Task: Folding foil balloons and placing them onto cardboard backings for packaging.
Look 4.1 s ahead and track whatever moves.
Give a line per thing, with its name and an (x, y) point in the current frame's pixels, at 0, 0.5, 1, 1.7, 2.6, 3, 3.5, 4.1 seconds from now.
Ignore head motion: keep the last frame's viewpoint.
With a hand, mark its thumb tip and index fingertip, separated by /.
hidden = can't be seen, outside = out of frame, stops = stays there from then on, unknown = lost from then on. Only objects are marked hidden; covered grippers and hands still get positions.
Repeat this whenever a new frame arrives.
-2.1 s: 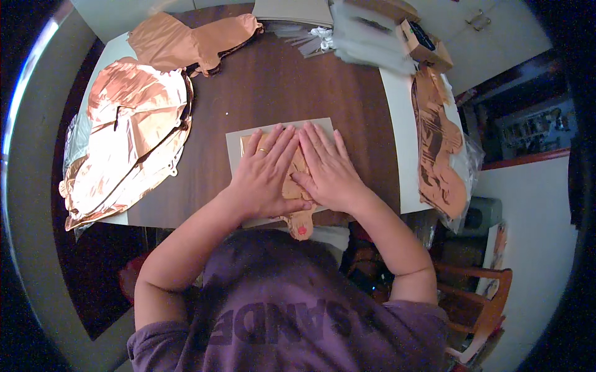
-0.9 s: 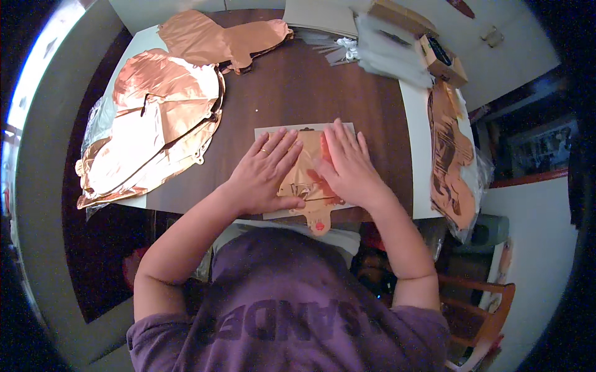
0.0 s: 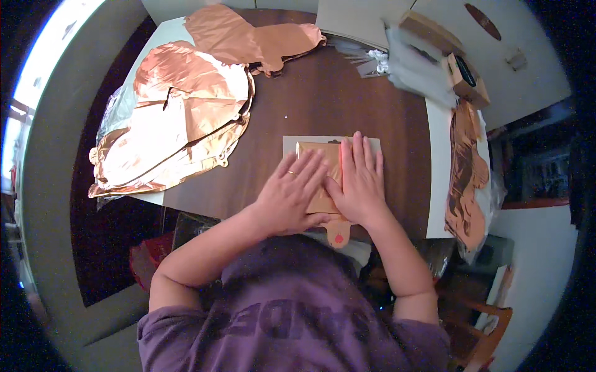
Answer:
folded rose-gold foil balloon: (331, 179) (332, 182) (336, 185) (337, 186) (327, 192) (323, 192) (333, 196) (339, 201)
gray cardboard backing card: (332, 180) (332, 180) (337, 187) (339, 190) (336, 191) (336, 192) (339, 195) (347, 197)
left hand: (327, 215)/(323, 160) (305, 149)/(306, 127) (301, 156)/(308, 139) (308, 168)/(304, 140) (312, 207)/(310, 169) (307, 207)/(299, 162) (310, 182)/(302, 146) (304, 181)/(308, 164)

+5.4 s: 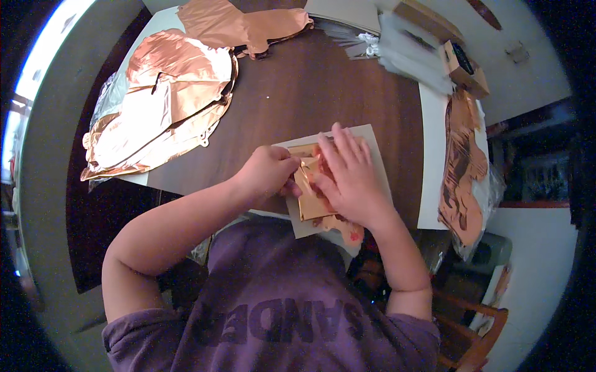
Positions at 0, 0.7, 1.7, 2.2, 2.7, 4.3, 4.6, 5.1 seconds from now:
folded rose-gold foil balloon: (319, 184) (318, 187) (329, 181) (328, 182) (334, 180) stops
left hand: (302, 158)/(301, 170) (306, 201)/(309, 161) (323, 213)/(305, 152) (327, 218)/(317, 157) (327, 218)/(316, 159) (333, 213)/(321, 149) stops
right hand: (317, 173)/(328, 134) (316, 175)/(319, 137) (365, 155)/(365, 134) (356, 161)/(356, 141) (373, 146)/(372, 133) (363, 149)/(358, 140) (363, 143)/(357, 135) (359, 141)/(355, 145)

